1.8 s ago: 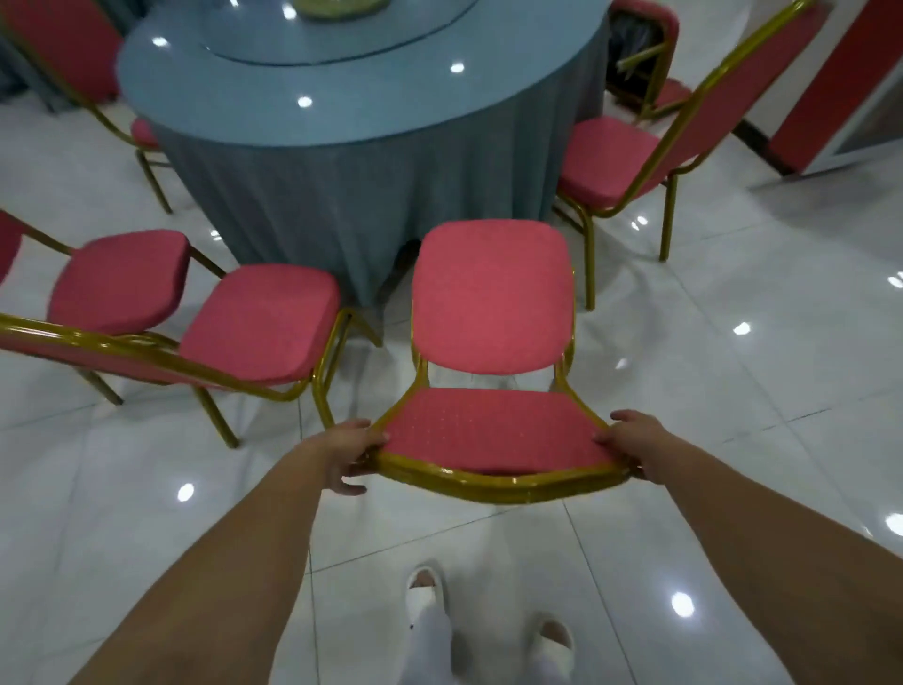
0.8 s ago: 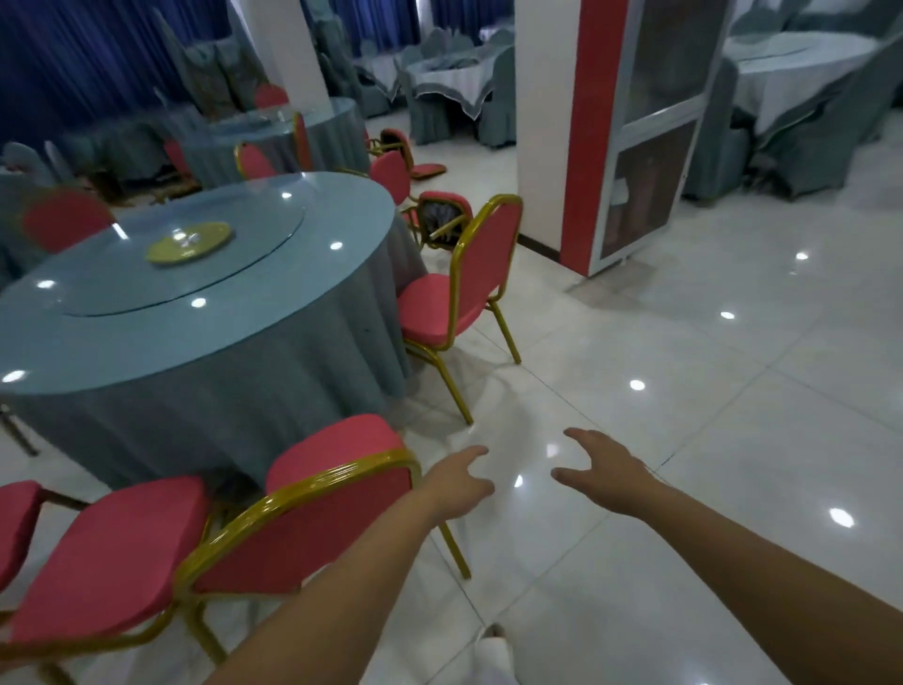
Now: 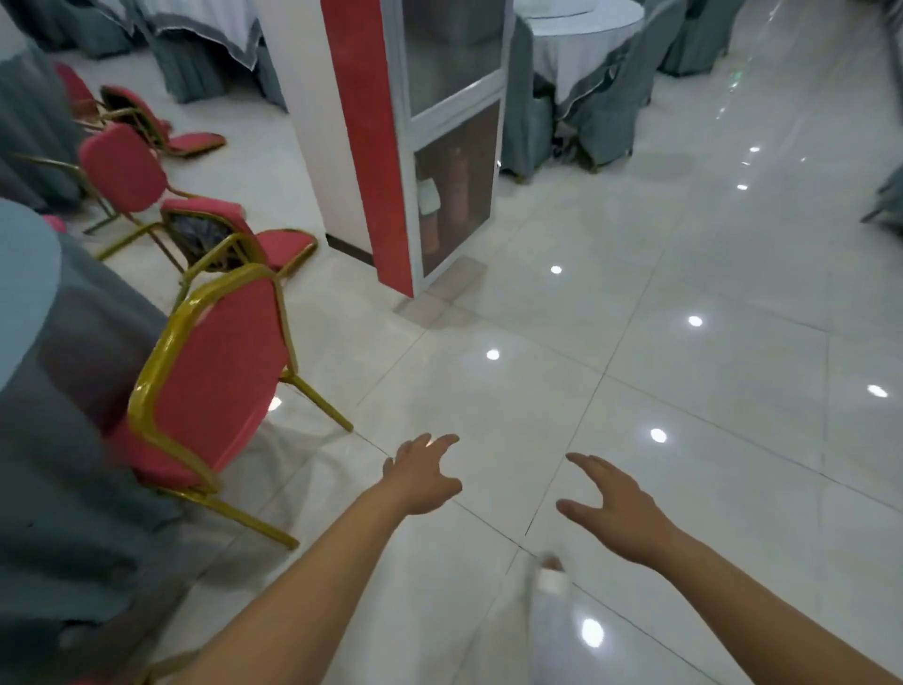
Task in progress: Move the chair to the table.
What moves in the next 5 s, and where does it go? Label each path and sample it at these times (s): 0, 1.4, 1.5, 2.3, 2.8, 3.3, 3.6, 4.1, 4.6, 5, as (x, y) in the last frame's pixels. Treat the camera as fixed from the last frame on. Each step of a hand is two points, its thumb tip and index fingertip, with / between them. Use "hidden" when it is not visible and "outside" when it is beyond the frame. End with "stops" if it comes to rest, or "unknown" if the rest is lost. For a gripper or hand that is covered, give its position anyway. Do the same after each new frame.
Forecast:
left hand: (456, 482)/(455, 433) (283, 204)/(268, 206) (268, 205)/(251, 209) (177, 216)/(162, 221) (137, 181)/(126, 182) (135, 173)/(129, 173) (144, 173)/(140, 174) (169, 192)/(166, 198) (190, 224)/(180, 232) (186, 215)/(186, 227)
right hand: (560, 502)/(570, 453) (317, 170)/(320, 172) (299, 167)/(301, 170) (211, 174)/(210, 171) (178, 171)/(184, 171) (198, 156)/(213, 161) (206, 164)/(224, 168) (201, 183)/(219, 189) (234, 225)/(241, 236) (237, 222)/(247, 231)

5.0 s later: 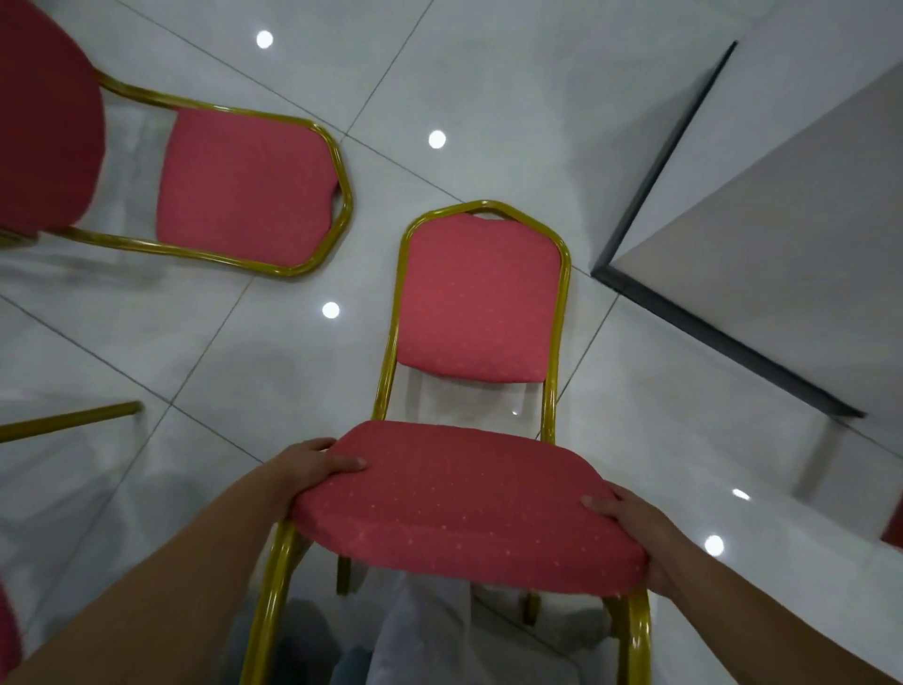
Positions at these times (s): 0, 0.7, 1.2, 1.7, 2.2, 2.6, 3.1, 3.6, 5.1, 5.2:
red chair with gold frame: (468, 459) (450, 286) (515, 503) outside (718, 571) hidden hidden hidden hidden hidden
left hand: (372, 465)/(349, 448) (338, 398)/(268, 321) outside/(323, 594) outside unknown
right hand: (576, 505)/(583, 492) (566, 405)/(615, 319) (800, 653)/(769, 534) unknown

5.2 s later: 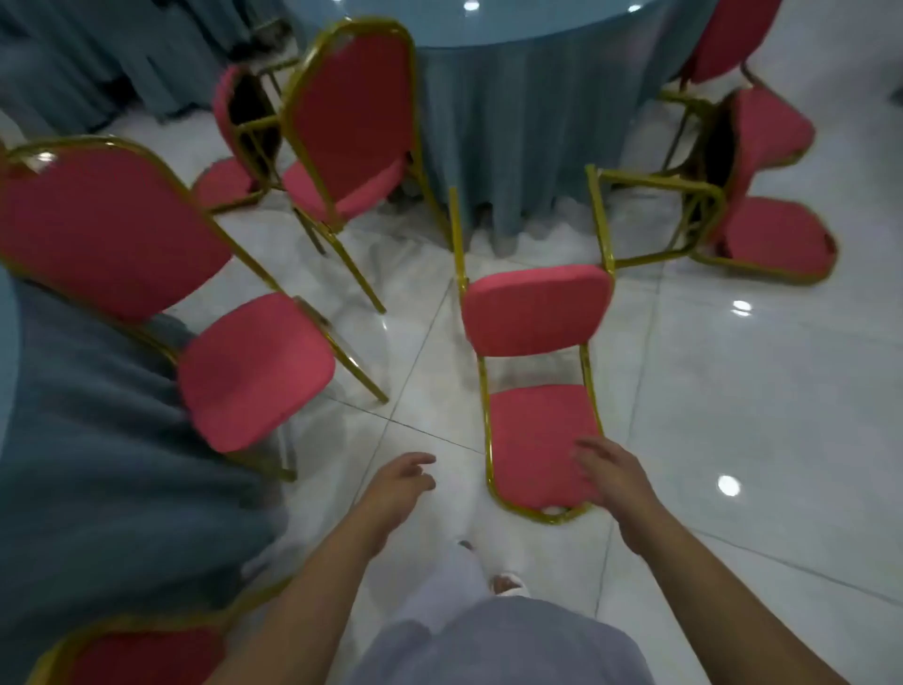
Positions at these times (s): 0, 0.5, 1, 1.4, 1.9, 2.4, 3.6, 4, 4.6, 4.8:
red chair with gold frame: (539, 347) (539, 347) (539, 347) (539, 347) (537, 391) (547, 360) (502, 257) stops
left hand: (431, 482)/(440, 461) (473, 390)/(480, 385) (454, 422)/(457, 417) (494, 460)/(482, 453) (492, 449)/(495, 462) (477, 441)/(471, 456) (657, 264)/(650, 233) (794, 243)/(800, 224) (836, 156)/(824, 146) (794, 121)/(779, 116)
right hand: (572, 453)/(571, 442) (630, 403)/(637, 392) (577, 441)/(581, 430) (584, 457)/(605, 462) (588, 462)/(598, 468) (625, 448)/(644, 463) (734, 281)/(756, 261) (902, 314)/outside outside outside

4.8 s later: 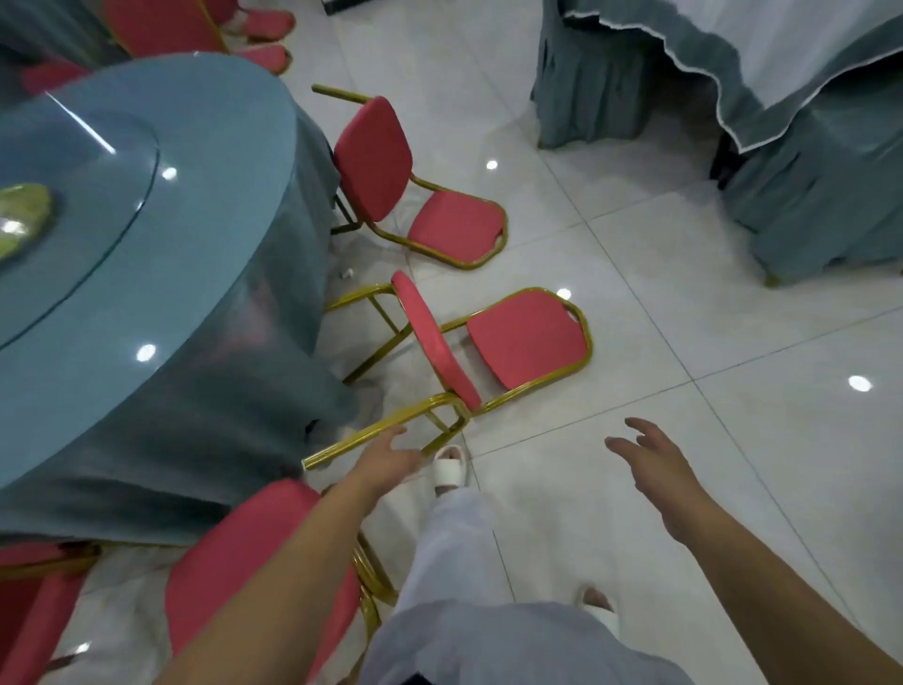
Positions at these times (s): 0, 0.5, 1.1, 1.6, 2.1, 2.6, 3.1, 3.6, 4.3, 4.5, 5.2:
red chair with gold frame: (449, 349) (449, 349) (439, 353) (457, 353) (570, 256) (573, 233) (512, 278) (466, 308) (569, 239) (561, 248) (463, 267)
left hand: (421, 453)/(410, 427) (371, 313)/(365, 315) (414, 282)/(408, 284) (431, 279)/(430, 279) (535, 171)/(531, 174) (524, 178)/(524, 165) (484, 206)/(487, 193) (456, 241)/(431, 250) (534, 178)/(532, 179) (495, 205)/(500, 203) (412, 242)/(399, 225)
right hand: (608, 436)/(621, 416) (474, 341)/(491, 351) (460, 364)/(462, 394) (470, 357)/(470, 375) (598, 273)/(598, 282) (575, 238)/(602, 255) (535, 278)/(540, 282) (491, 296)/(479, 317) (597, 240)/(603, 247) (561, 246)/(595, 258) (435, 245)/(460, 233)

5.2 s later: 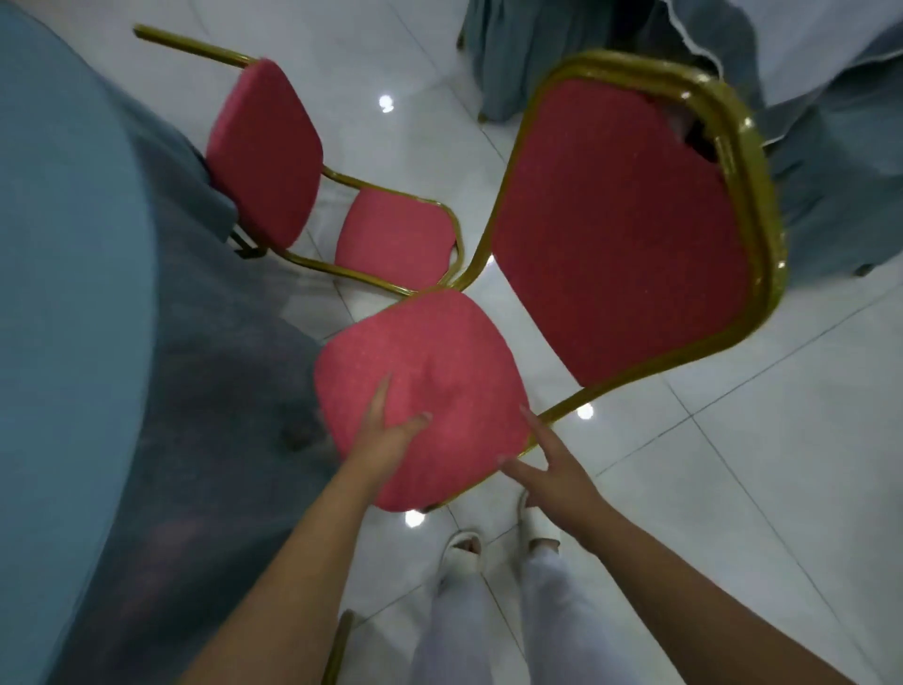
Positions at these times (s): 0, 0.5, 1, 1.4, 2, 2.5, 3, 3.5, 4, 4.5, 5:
red chair with gold frame: (466, 367) (371, 243) stops
left hand: (429, 411)/(392, 367) (628, 299)/(589, 213) (764, 110)/(744, 57) (702, 130)/(661, 118) outside outside outside outside outside outside outside
right hand: (491, 449)/(515, 399) (691, 359)/(745, 253) outside outside outside outside outside outside outside outside outside

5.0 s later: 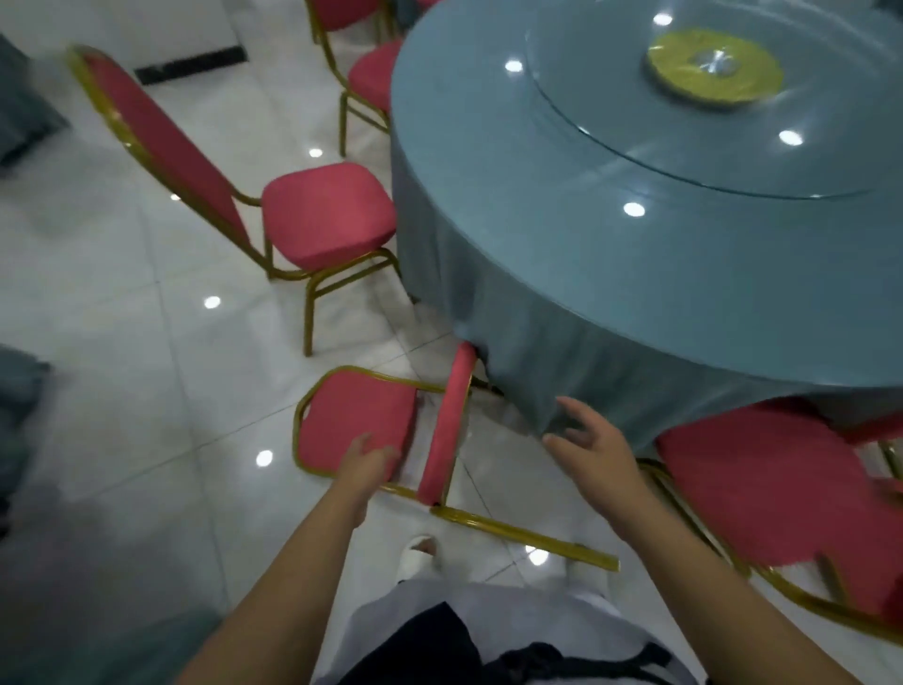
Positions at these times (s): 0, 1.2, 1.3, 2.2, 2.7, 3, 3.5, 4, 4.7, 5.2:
red chair with gold frame: (430, 428) (442, 432) (449, 435) (388, 425) (373, 387) (408, 363) (408, 363) (408, 363) hidden hidden
left hand: (395, 448)/(374, 431) (405, 480)/(412, 511) (414, 471)/(427, 502) (350, 479)/(358, 487) (403, 424)/(391, 455) (444, 410)/(418, 413) (586, 452)/(559, 405) (780, 528)/(807, 480) outside outside
right hand: (544, 436)/(554, 394) (438, 385)/(472, 387) (430, 392)/(461, 397) (369, 404)/(375, 391) (415, 348)/(413, 346) (453, 368)/(454, 344) (652, 451)/(643, 412) outside outside outside

